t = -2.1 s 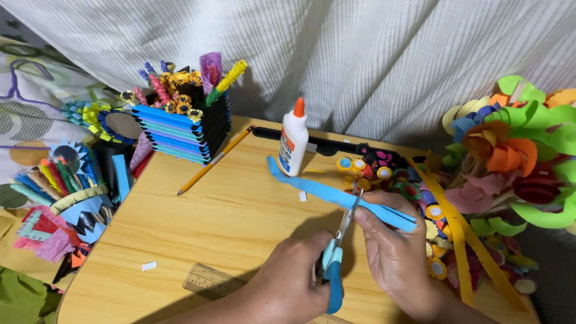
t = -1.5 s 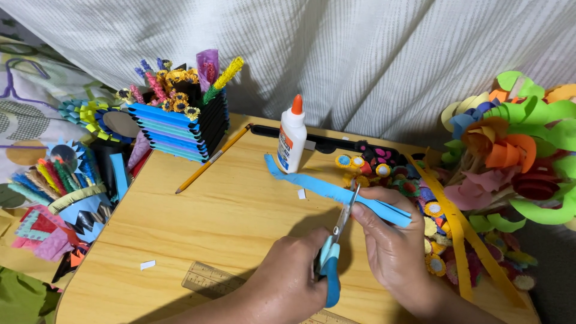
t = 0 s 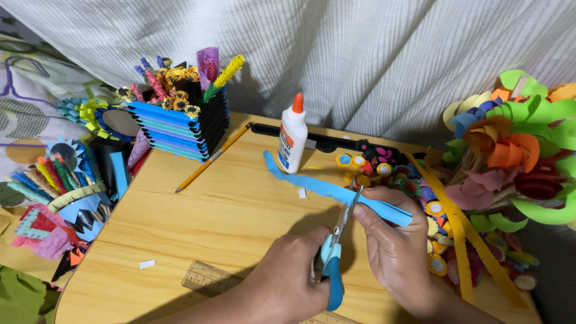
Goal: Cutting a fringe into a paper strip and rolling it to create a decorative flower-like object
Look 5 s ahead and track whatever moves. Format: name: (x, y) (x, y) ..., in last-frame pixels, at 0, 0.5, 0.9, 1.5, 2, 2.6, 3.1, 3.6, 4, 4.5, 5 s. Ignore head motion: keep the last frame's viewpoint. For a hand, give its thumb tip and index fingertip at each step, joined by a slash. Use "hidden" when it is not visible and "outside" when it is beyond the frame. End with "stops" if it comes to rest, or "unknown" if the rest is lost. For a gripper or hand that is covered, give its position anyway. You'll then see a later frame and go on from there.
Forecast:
blue-handled scissors: (334, 242) (333, 242) (334, 241) (333, 241) (333, 238) (311, 262) (306, 268) stops
light blue paper strip: (331, 191) (330, 190) (330, 188) (327, 189) (326, 182) (319, 185) (316, 214) (302, 209) (297, 211) (314, 218) (318, 218)
left hand: (323, 279)/(323, 267) (322, 278)/(326, 266) (323, 279)/(327, 269) (324, 280)/(326, 266) (334, 278)/(334, 260) (274, 257)/(310, 248) (299, 233)/(293, 247) (316, 214)/(316, 211) (315, 213)/(314, 211) (314, 212)/(311, 216) (315, 212)/(311, 210)
right hand: (359, 211)/(370, 193) (359, 212)/(368, 193) (360, 211)/(370, 192) (359, 211)/(369, 193) (365, 200)/(372, 192) (361, 199)/(367, 192) (338, 216)/(341, 211) (331, 214)/(332, 208) (319, 224)/(319, 212) (316, 230)/(316, 210) (330, 215)/(323, 216)

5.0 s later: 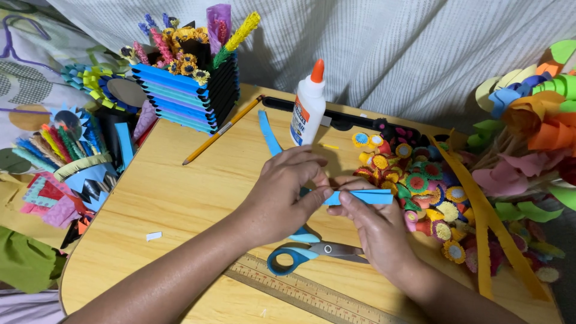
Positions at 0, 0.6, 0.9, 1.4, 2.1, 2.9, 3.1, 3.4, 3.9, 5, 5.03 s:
left hand: (329, 192)/(325, 190) (328, 195)/(321, 199) (328, 194)/(322, 197) (326, 198)/(322, 193) (325, 194)/(321, 199) stops
right hand: (343, 196)/(337, 197) (329, 212)/(327, 203) (325, 216)/(323, 203) (339, 201)/(330, 196) (329, 215)/(329, 183) (330, 212)/(327, 206) (330, 212)/(326, 207) (338, 208)/(326, 198) (329, 213)/(327, 207) (323, 216)/(320, 188) (325, 213)/(321, 189)

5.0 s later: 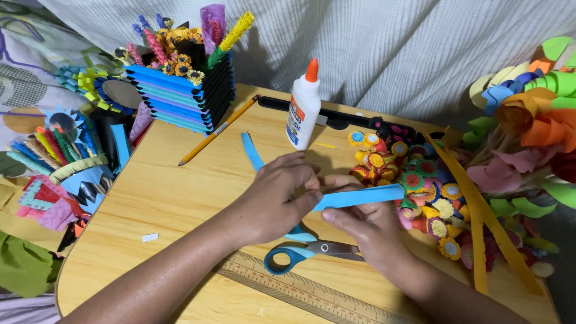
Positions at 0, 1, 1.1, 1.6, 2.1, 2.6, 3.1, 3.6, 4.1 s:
light blue paper strip: (324, 202) (336, 203) (333, 204) (336, 201) (335, 200) (331, 201) (297, 197) (293, 168) (293, 170)
left hand: (319, 195)/(316, 198) (328, 199)/(318, 200) (325, 197)/(318, 202) (330, 199)/(317, 199) (328, 198)/(321, 201) (326, 194)/(317, 205) (325, 195)/(319, 199) (306, 247)/(297, 241) (281, 244)/(299, 234)
right hand: (323, 212)/(318, 187) (326, 209)/(319, 204) (325, 210)/(319, 204) (327, 210)/(322, 201) (326, 208)/(319, 196) (326, 209)/(321, 202) (342, 201)/(343, 190) (351, 189)/(354, 183) (351, 189)/(351, 179)

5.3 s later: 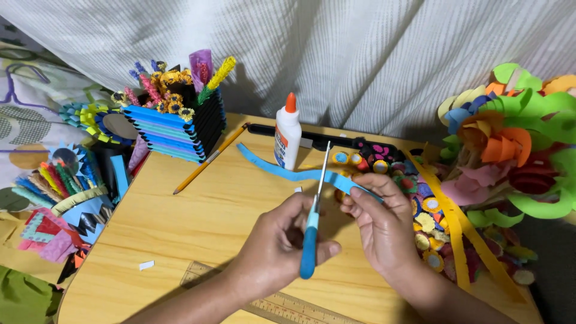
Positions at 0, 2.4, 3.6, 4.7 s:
blue-handled scissors: (313, 219) (298, 159) (271, 98) (319, 150)
light blue paper strip: (306, 175) (314, 192) (301, 112) (306, 111)
left hand: (339, 249)/(326, 221) (310, 190)/(309, 172) (302, 127)/(276, 104) (343, 184)/(315, 171)
right hand: (354, 193)/(356, 181) (514, 303)/(483, 252) (337, 115)/(336, 109) (341, 116)/(338, 106)

